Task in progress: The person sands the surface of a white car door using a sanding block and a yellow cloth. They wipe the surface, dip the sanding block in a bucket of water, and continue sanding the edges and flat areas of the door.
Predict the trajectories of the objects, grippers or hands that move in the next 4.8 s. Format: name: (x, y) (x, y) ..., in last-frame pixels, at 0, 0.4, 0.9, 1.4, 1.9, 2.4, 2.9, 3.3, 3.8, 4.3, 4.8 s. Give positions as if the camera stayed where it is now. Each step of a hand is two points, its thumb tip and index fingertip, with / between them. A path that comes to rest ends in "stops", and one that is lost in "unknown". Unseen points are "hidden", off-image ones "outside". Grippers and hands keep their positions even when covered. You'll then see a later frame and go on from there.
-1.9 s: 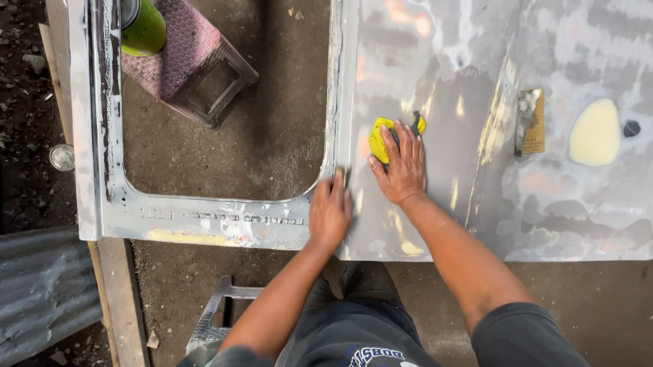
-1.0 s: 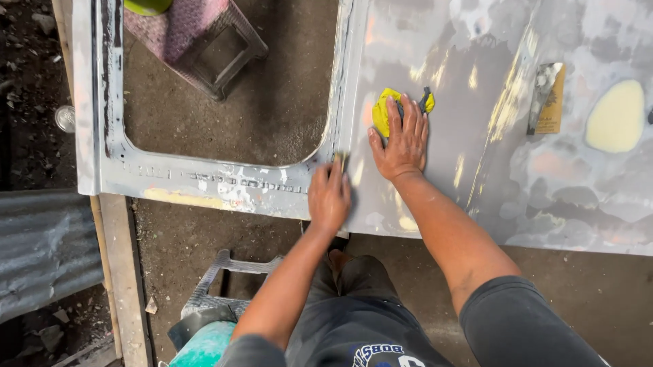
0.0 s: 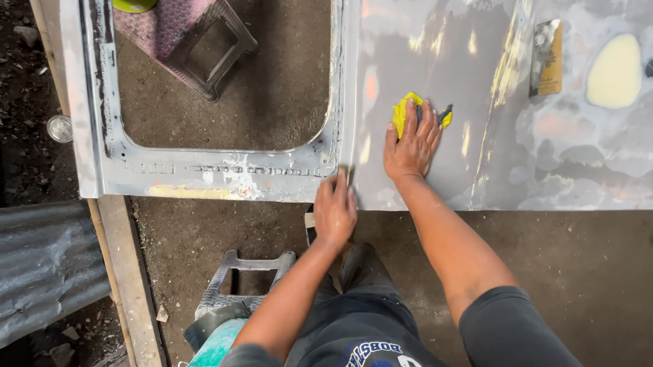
yellow cloth: (416, 113) (413, 111) (412, 112) (412, 113) (411, 118) (412, 121) (413, 119) (412, 120) (363, 66) (375, 28) (381, 24)
small sanding block: (344, 174) (344, 188) (344, 183) (343, 176) (342, 158) (346, 146) (347, 127) (347, 126) (342, 132) (342, 78) (349, 71)
left hand: (349, 190)/(341, 170) (347, 207)/(340, 184) (349, 200)/(339, 179) (350, 193)/(339, 171) (348, 174)/(339, 153) (351, 163)/(342, 143) (354, 143)/(344, 124) (354, 143)/(345, 122) (348, 148)/(339, 127) (349, 95)/(337, 70) (352, 91)/(342, 63)
right hand: (387, 130)/(408, 101) (382, 127)/(411, 101) (381, 127)/(411, 101) (381, 127)/(411, 102) (381, 128)/(410, 102) (381, 132)/(411, 105) (381, 133)/(411, 107) (382, 133)/(409, 108) (356, 98)/(348, 68) (362, 54)/(363, 21) (368, 47)/(372, 14)

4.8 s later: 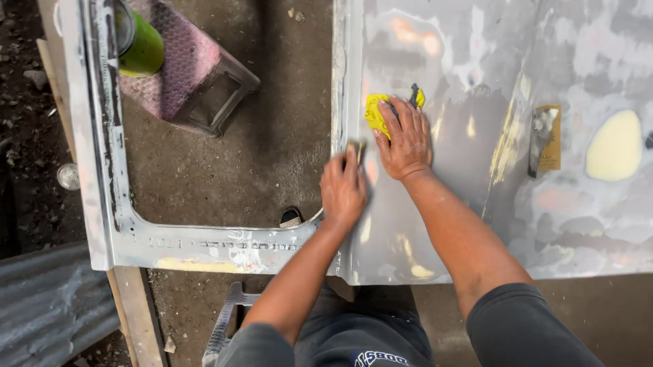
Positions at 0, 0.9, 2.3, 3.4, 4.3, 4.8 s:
small sanding block: (356, 151) (347, 161) (348, 104) (358, 40) (346, 67) (344, 182)
left hand: (360, 170)/(350, 145) (354, 182)/(345, 161) (355, 122)/(345, 99) (362, 65)/(355, 38) (354, 84)/(344, 61) (349, 199)/(340, 178)

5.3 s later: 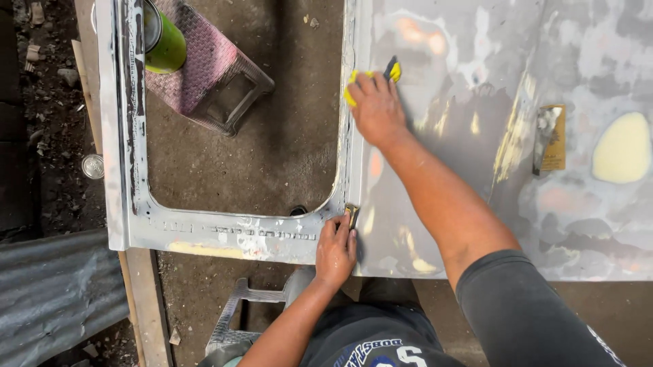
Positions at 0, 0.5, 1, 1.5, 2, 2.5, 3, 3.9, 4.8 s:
yellow cloth: (370, 83) (367, 191) (394, 242) (377, 249) (383, 230) (396, 167) (377, 218) (367, 230) (366, 246)
small sanding block: (350, 214) (352, 244) (345, 251) (352, 253) (345, 228) (351, 231) (342, 229) (335, 234) (332, 216)
left hand: (352, 232)/(348, 212) (352, 261)/(350, 241) (348, 265)/(344, 247) (354, 266)/(349, 247) (345, 241)/(345, 227) (352, 247)/(348, 227) (341, 240)/(339, 225) (333, 239)/(335, 229) (334, 228)/(330, 209)
right hand: (351, 108)/(349, 85) (353, 217)/(350, 198) (385, 262)/(384, 242) (378, 261)/(377, 240) (404, 232)/(410, 213) (376, 203)/(370, 175) (378, 244)/(361, 227) (360, 262)/(350, 243) (363, 278)/(356, 267)

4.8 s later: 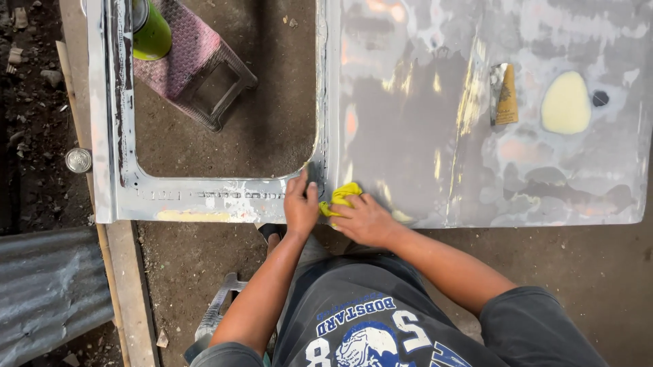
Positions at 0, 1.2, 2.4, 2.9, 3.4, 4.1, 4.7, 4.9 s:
yellow cloth: (342, 199) (412, 138) (412, 138) (372, 127) (407, 124) (424, 107) (431, 164) (421, 122)
small sanding block: (308, 173) (337, 164) (337, 200) (338, 199) (335, 201) (333, 178) stops
left hand: (311, 184)/(306, 167) (342, 180)/(335, 158) (340, 213)/(336, 191) (341, 217)/(335, 196) (340, 218)/(335, 196) (339, 194)/(333, 175) (338, 195)/(333, 177) (341, 200)/(337, 179)
right hand: (342, 230)/(334, 220) (391, 158)/(396, 138) (390, 158)/(395, 138) (357, 151)/(365, 123) (400, 144)/(408, 121) (402, 127)/(418, 98) (415, 187)/(421, 161) (402, 146)/(414, 119)

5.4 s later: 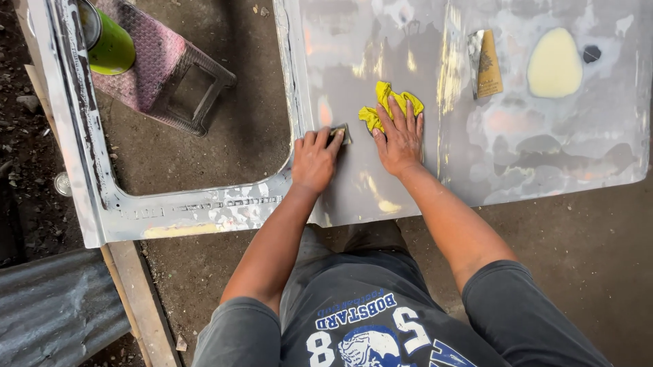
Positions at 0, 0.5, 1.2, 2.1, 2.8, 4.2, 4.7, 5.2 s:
yellow cloth: (391, 107) (390, 107) (393, 106) (357, 143) (362, 120) (355, 89) stops
small sanding block: (341, 135) (350, 138) (352, 166) (308, 163) (315, 198) (301, 110) (300, 99) (299, 107)
left hand: (330, 158)/(343, 135) (339, 160)/(360, 139) (339, 189)/(352, 164) (316, 175)/(307, 162) (318, 210)/(311, 194) (310, 124)/(301, 112) (308, 111)/(299, 98) (309, 119)/(299, 107)
right hand: (376, 132)/(379, 105) (376, 132)/(379, 105) (376, 131)/(381, 105) (352, 170)/(347, 148) (350, 147)/(352, 122) (336, 123)/(340, 92) stops

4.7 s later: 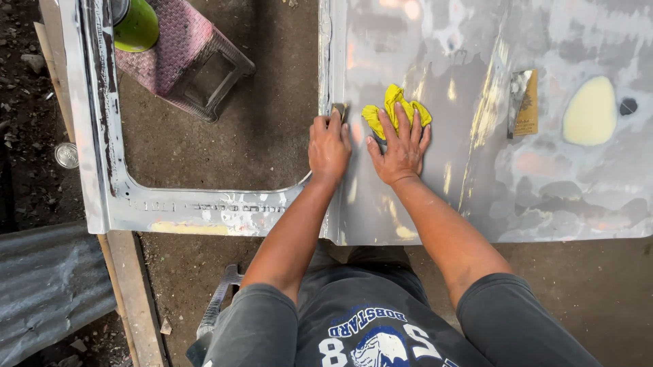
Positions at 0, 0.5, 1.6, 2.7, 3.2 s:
yellow cloth: (396, 111) (397, 111) (396, 111) (343, 81) (336, 199)
small sanding block: (339, 112) (336, 120) (337, 117) (334, 201) (307, 219)
left hand: (345, 126)/(337, 111) (344, 134)/(335, 120) (344, 132)/(334, 119) (336, 216)/(330, 199) (310, 228)/(304, 215)
right hand: (369, 142)/(381, 111) (370, 142)/(381, 111) (370, 142)/(382, 112) (336, 116)/(331, 99) (333, 229)/(331, 218)

